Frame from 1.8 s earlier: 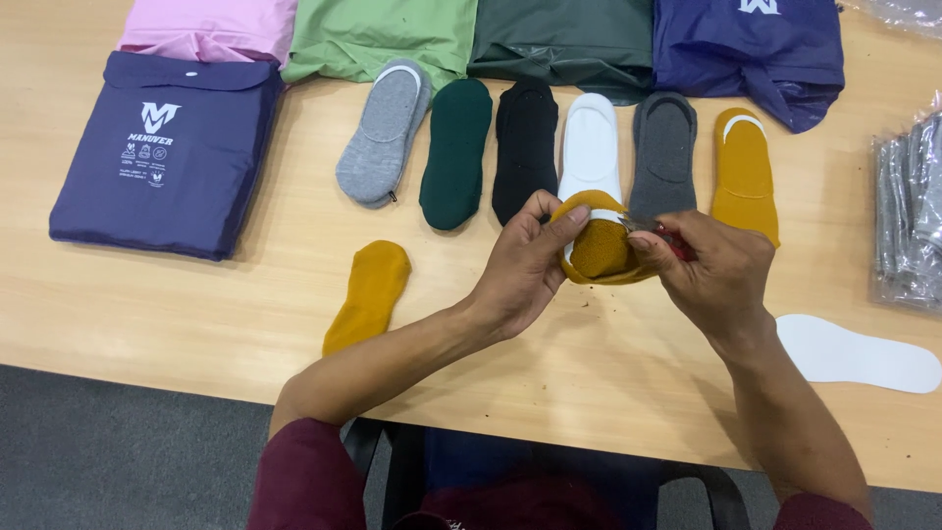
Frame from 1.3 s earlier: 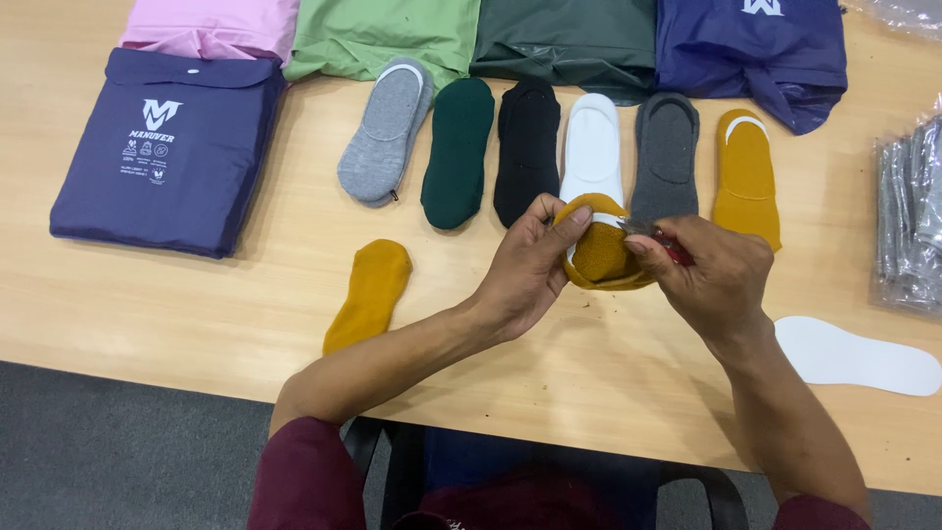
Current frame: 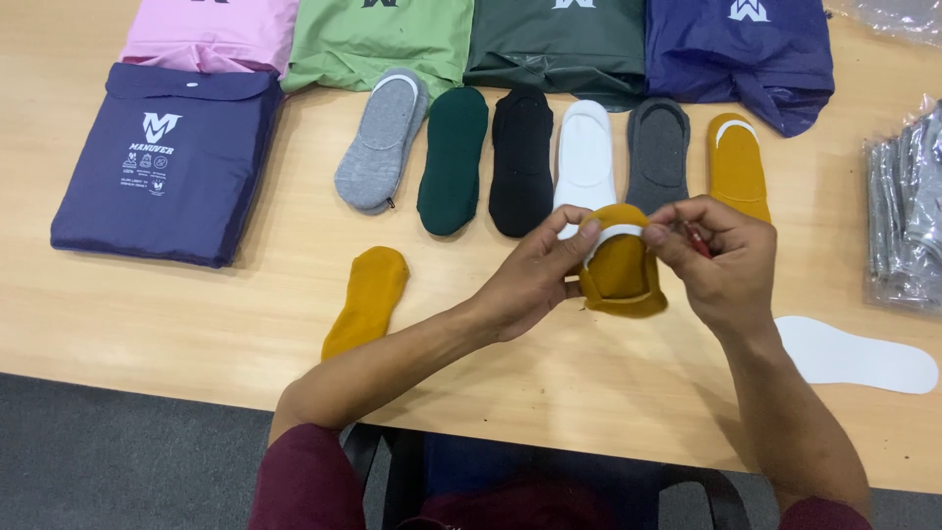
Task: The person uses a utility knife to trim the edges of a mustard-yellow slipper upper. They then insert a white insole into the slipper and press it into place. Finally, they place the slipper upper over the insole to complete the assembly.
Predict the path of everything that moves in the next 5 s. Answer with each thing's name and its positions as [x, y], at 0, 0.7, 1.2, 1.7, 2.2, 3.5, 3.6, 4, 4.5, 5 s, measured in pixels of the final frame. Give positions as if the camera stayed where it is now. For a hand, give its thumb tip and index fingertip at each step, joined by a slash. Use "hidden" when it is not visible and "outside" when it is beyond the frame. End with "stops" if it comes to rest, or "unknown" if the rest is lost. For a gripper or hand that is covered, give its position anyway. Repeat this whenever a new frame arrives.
mustard-yellow no-show sock: [620, 262] [578, 186] [587, 182] [578, 177] [593, 202] [607, 223] [604, 237] [577, 279] [589, 209] [594, 192]
red-handled thread snips: [695, 240] [683, 227] [674, 219] [674, 216] [678, 232] [713, 207] [723, 196] [717, 190] [755, 174] [759, 175]
left hand: [589, 226]/[602, 233] [528, 161]/[552, 143] [574, 208]/[532, 129] [562, 197]/[525, 120] [592, 230]/[571, 152] [597, 268]/[608, 167] [598, 266]/[617, 179] [576, 296]/[620, 227] [539, 208]/[542, 151] [535, 159]/[558, 146]
right hand: [646, 230]/[654, 224] [650, 208]/[630, 209] [622, 226]/[636, 201] [638, 217]/[640, 215] [635, 211]/[634, 207] [651, 206]/[687, 209] [659, 199]/[694, 210] [637, 216]/[689, 213] [677, 189]/[728, 195] [679, 190]/[735, 202]

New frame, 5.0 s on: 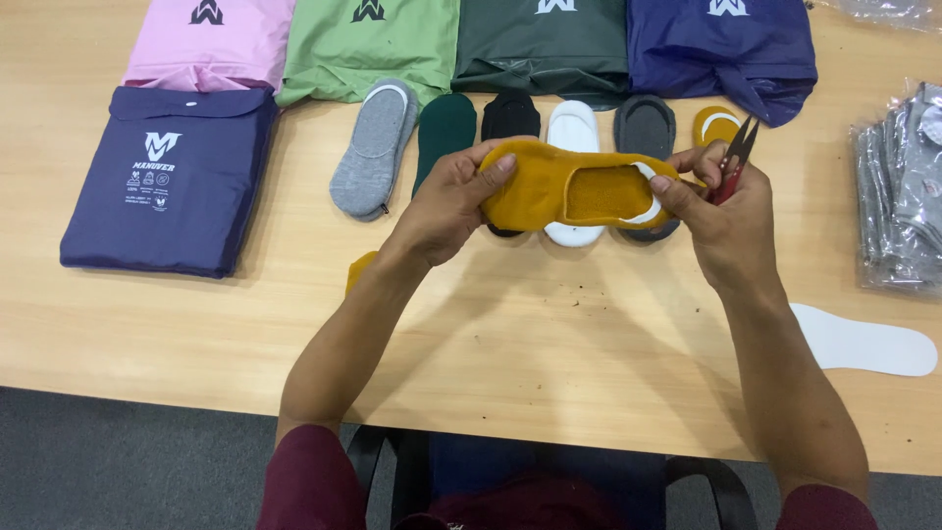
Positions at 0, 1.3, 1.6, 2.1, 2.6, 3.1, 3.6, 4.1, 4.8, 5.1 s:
mustard-yellow no-show sock: [574, 187] [552, 185] [556, 184] [561, 184] [554, 182] [531, 177] [528, 183] [527, 188] [509, 170] [517, 178]
red-handled thread snips: [733, 163] [691, 177] [698, 174] [715, 174] [692, 171] [648, 195] [647, 199] [636, 206] [667, 297] [685, 308]
left hand: [514, 157]/[537, 144] [487, 124]/[528, 158] [512, 162]/[534, 158] [501, 147]/[537, 158] [540, 215]/[560, 142] [504, 155]/[530, 105] [500, 148]/[531, 105] [501, 150]/[539, 109] [468, 131]/[506, 89] [480, 143]/[515, 96]
right hand: [657, 182]/[712, 191] [628, 182]/[665, 193] [636, 179]/[669, 193] [642, 180]/[688, 188] [630, 185]/[671, 193] [601, 201]/[641, 215] [590, 239]/[640, 219] [598, 232]/[640, 226] [689, 299]/[676, 289] [709, 314]/[690, 287]

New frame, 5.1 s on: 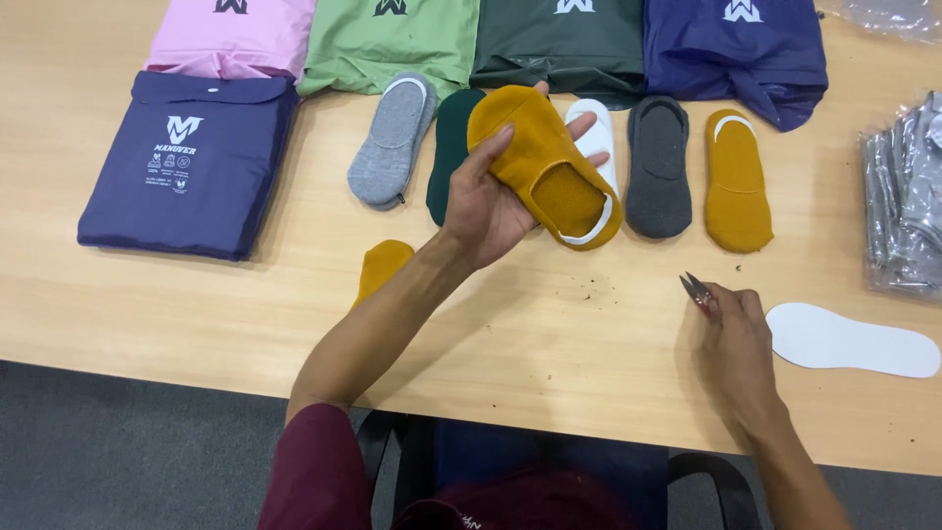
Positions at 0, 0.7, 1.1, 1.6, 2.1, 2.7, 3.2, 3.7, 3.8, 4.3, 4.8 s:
mustard-yellow no-show sock: [543, 165] [521, 183] [529, 199] [554, 220] [560, 216] [563, 218] [552, 212] [545, 208] [553, 211] [561, 218] [576, 203]
white insole-shaped card insert: [854, 342] [854, 342] [853, 344] [837, 346] [854, 351] [876, 368] [864, 390] [892, 355] [846, 356] [633, 331] [603, 350]
left hand: [511, 127]/[544, 85] [509, 124]/[567, 112] [526, 140]/[581, 138] [562, 165]/[609, 171] [562, 157]/[610, 158] [570, 160]/[617, 163] [554, 152]/[603, 157] [540, 147]/[596, 148] [550, 151]/[601, 149] [551, 156]/[598, 148] [573, 165]/[620, 165]
right hand: [720, 310]/[701, 284] [706, 312]/[701, 290] [797, 319]/[793, 291] [836, 375]/[850, 330] [848, 374]/[874, 321] [866, 373]/[888, 366] [819, 384]/[864, 346] [887, 320]/[922, 307] [862, 322]/[870, 283] [657, 306]/[657, 295] [613, 306]/[594, 291]

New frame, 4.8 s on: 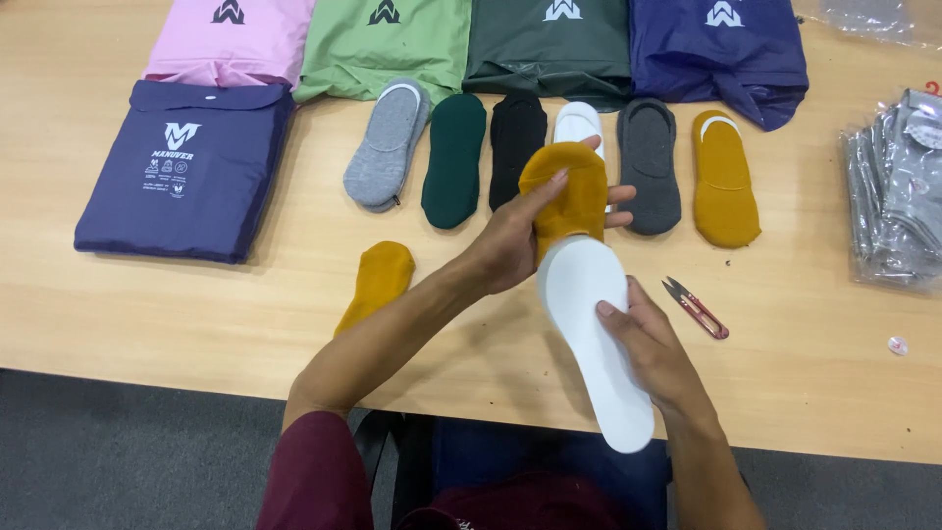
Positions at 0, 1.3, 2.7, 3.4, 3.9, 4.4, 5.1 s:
mustard-yellow no-show sock: [567, 199] [579, 220] [543, 279] [539, 328] [537, 313] [537, 313] [540, 295]
white insole-shaped card insert: [596, 342] [610, 339] [576, 385] [576, 423] [573, 404] [574, 399] [558, 352]
left hand: [562, 161]/[608, 161] [626, 264]/[632, 222] [568, 310]/[590, 271] [565, 376]/[590, 320] [558, 336]/[582, 312] [556, 341]/[574, 312] [560, 327]/[587, 307]
right hand: [606, 300]/[587, 287] [606, 295]/[591, 267] [580, 324]/[559, 359] [575, 360]/[559, 388] [575, 355]/[565, 389] [581, 368]/[567, 397] [570, 359]/[563, 385]

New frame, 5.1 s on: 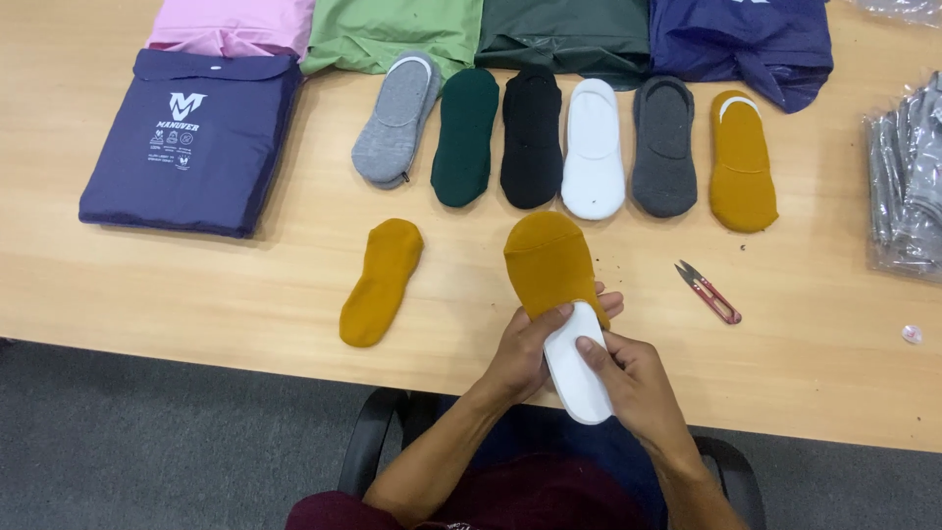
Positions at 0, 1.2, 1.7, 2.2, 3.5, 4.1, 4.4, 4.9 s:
mustard-yellow no-show sock: [553, 274] [470, 217] [466, 248] [468, 246] [573, 242] [587, 209] [574, 242] [599, 229]
white insole-shaped card insert: [568, 333] [524, 264] [509, 277] [514, 279] [595, 250] [586, 215] [577, 232] [599, 233]
left hand: [574, 306]/[600, 287] [510, 236]/[517, 200] [552, 295]/[549, 243] [560, 295]/[561, 245] [567, 389]/[581, 355] [600, 195]/[576, 155] [585, 177]/[563, 158] [598, 179]/[604, 179]
right hand: [580, 340]/[573, 365] [581, 311]/[587, 341] [576, 321]/[588, 336] [572, 338]/[582, 332] [654, 235]/[656, 213] [620, 183]/[634, 159] [628, 169]/[642, 160] [633, 177]/[640, 159]

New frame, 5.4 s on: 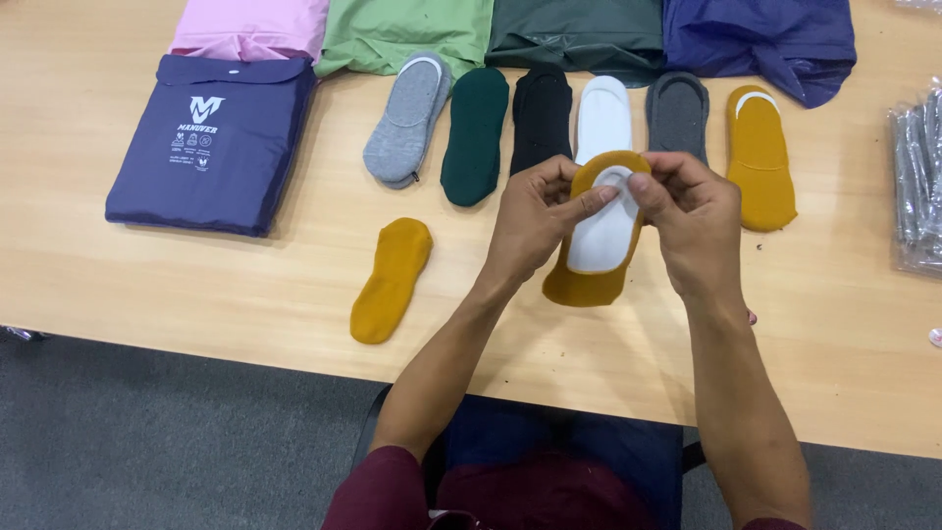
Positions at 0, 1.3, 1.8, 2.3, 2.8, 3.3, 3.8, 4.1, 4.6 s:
mustard-yellow no-show sock: [599, 236] [569, 252] [570, 280] [549, 306] [540, 309] [551, 331] [562, 332] [561, 328] [548, 336]
mustard-yellow no-show sock: [391, 281] [391, 281] [396, 270] [441, 251] [455, 236] [457, 230] [464, 238] [462, 250] [446, 245]
white insole-shaped card insert: [601, 236] [570, 220] [561, 253] [533, 278] [525, 283] [527, 304] [538, 308] [539, 304] [529, 317]
left hand: [613, 189]/[604, 179] [554, 157]/[564, 139] [428, 279]/[406, 242] [425, 235]/[431, 218] [454, 238]/[460, 211] [461, 247]/[473, 223] [461, 248]/[466, 216] [474, 250]/[464, 221] [478, 244]/[441, 218]
right hand: [630, 172]/[632, 163] [567, 216]/[554, 222] [571, 236]/[555, 224] [538, 267]/[522, 262] [524, 273]/[517, 278] [530, 296]/[509, 296] [538, 301]/[516, 303] [541, 294]/[516, 287] [528, 310]/[513, 303]

